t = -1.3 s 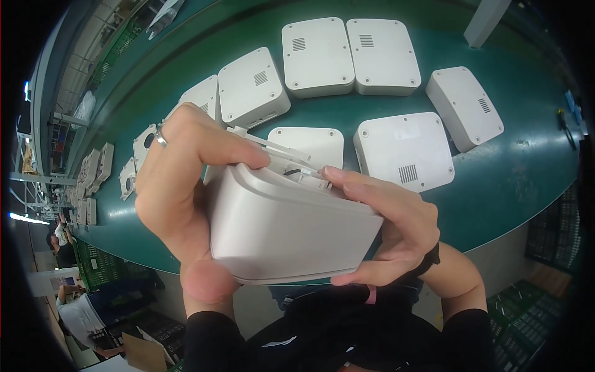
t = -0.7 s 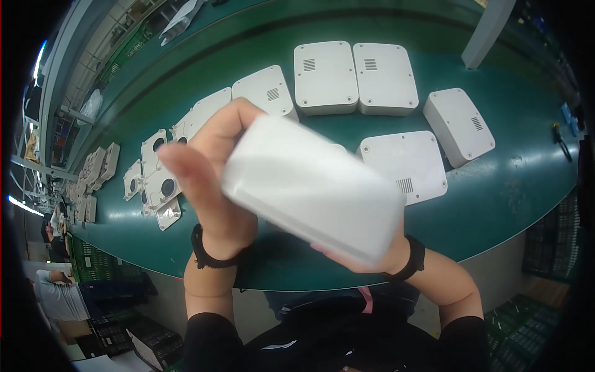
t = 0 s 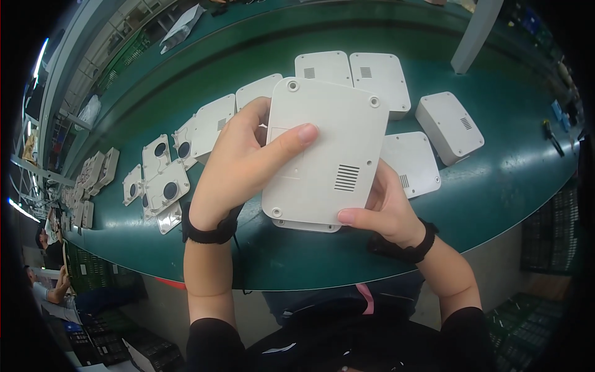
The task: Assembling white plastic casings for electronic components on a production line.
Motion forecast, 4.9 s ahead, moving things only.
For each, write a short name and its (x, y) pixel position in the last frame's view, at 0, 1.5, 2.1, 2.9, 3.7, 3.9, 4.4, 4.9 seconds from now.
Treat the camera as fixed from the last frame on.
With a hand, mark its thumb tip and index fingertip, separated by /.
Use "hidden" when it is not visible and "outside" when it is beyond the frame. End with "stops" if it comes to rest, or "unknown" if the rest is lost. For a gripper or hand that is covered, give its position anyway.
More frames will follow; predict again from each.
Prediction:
white plastic casing with vented lid: (324, 153) (347, 137) (378, 133) (377, 135) (507, 129) (503, 124) (501, 123) (496, 129)
left hand: (312, 128)/(293, 115) (305, 183)/(301, 105) (323, 220)/(314, 128) (317, 223)/(304, 140) (122, 151)/(123, 90) (121, 162)/(125, 98) (92, 171)/(88, 126) (151, 212)/(154, 224)
right hand: (340, 217)/(336, 149) (377, 207)/(359, 151) (382, 220)/(376, 154) (377, 222)/(374, 153) (515, 140)/(507, 138) (513, 129)/(502, 132) (515, 133)/(507, 131) (495, 110)/(498, 82)

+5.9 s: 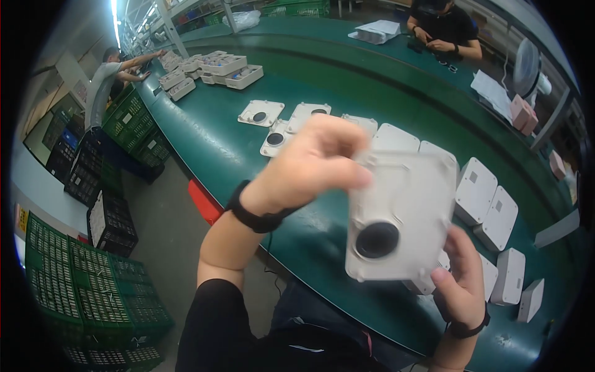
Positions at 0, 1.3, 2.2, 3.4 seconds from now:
white cover plate with black speaker disc: (400, 217) (467, 229) (432, 248) (538, 270)
left hand: (357, 179)/(350, 173) (434, 191)/(448, 171) (441, 231)/(419, 223) (237, 95)/(232, 81)
right hand: (435, 274)/(436, 237) (487, 261)/(491, 241) (464, 258)/(482, 223) (557, 271)/(565, 256)

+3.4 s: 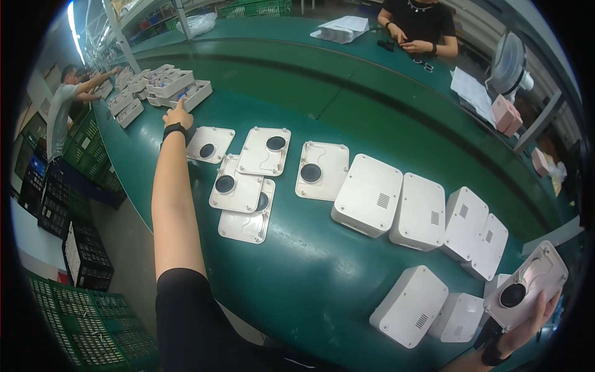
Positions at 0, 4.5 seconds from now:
white casing base with blue battery: (189, 96) (341, 306)
left hand: (186, 115)/(181, 99) (329, 296)/(331, 292)

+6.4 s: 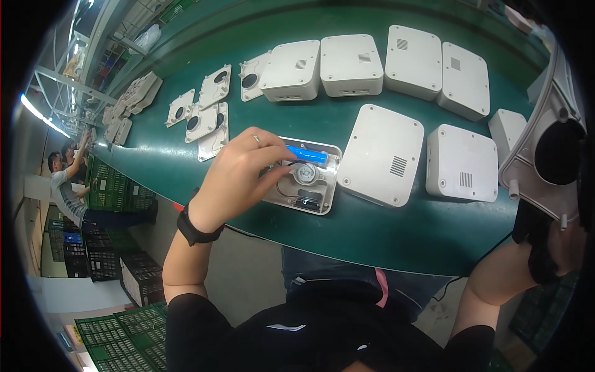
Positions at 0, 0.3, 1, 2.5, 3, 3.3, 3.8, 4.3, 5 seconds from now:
white cover plate with black speaker disc: hidden hidden (496, 72) hidden (468, 87) (465, 88) (467, 87) (450, 95) (443, 96)
left hand: (289, 172)/(289, 155) (300, 172)/(302, 165) (307, 178)/(303, 164) (268, 162)/(275, 147) (260, 163)/(260, 147) (260, 167)/(253, 149) (275, 166)/(270, 158) (272, 166)/(264, 161) (272, 180)/(275, 173)

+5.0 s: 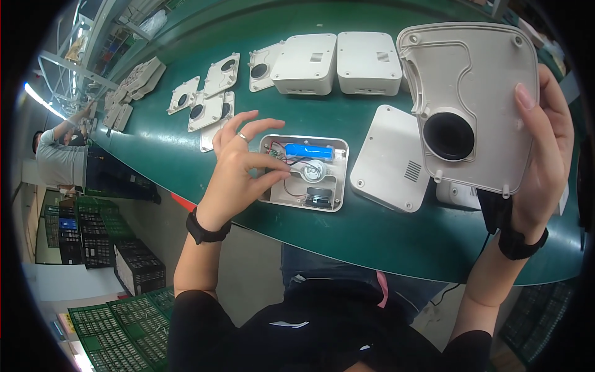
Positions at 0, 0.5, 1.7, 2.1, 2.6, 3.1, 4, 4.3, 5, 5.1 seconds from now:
white cover plate with black speaker disc: (470, 107) (454, 114) (269, 187) (319, 199) (326, 226) (302, 156) (310, 177) stops
white casing base with blue battery: (303, 173) (301, 179) (301, 179) (301, 179) (301, 179) (301, 179) (315, 196) (313, 197) (319, 199) (319, 199)
left hand: (280, 176)/(284, 169) (258, 163)/(245, 123) (208, 246)/(289, 175) (254, 230)/(315, 148) (313, 250)/(336, 177) (262, 191)/(292, 145) (259, 191)/(288, 153) (257, 189)/(286, 152) (259, 189)/(298, 154) (258, 188)/(298, 153)
right hand: (524, 88)/(507, 64) (502, 99)/(490, 92) (327, 233)/(347, 103) (368, 211)/(366, 190) (340, 243)/(325, 198) (363, 184)/(347, 136) (364, 188)/(359, 181) (362, 193)/(360, 186) (366, 189)/(363, 179) (367, 189)/(364, 179)

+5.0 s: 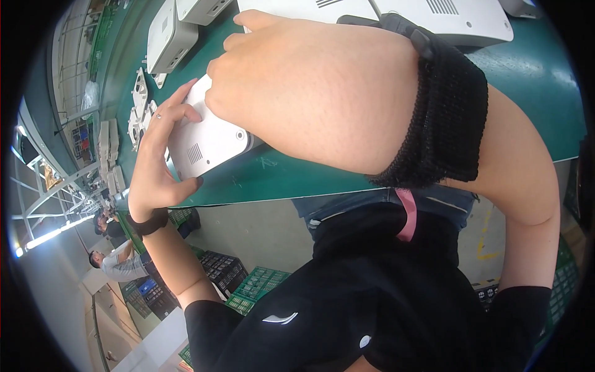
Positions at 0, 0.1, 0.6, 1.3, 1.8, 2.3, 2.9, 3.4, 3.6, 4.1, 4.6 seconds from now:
white cover plate with black speaker disc: (209, 135) (209, 135) (208, 139) (218, 119) (132, 116) hidden hidden hidden hidden (41, 191) (57, 131)
white casing base with blue battery: (247, 143) (247, 143) (248, 148) (232, 138) hidden hidden hidden hidden hidden hidden hidden
left hand: (188, 173)/(193, 120) (187, 173)/(192, 119) (206, 175)/(199, 121) (235, 153)/(203, 88) (169, 148)/(104, 81) unknown
right hand: (270, 105)/(260, 96) (268, 104)/(258, 95) (273, 111)/(265, 101) (284, 107)/(239, 92) (121, 163)/(131, 29) unknown

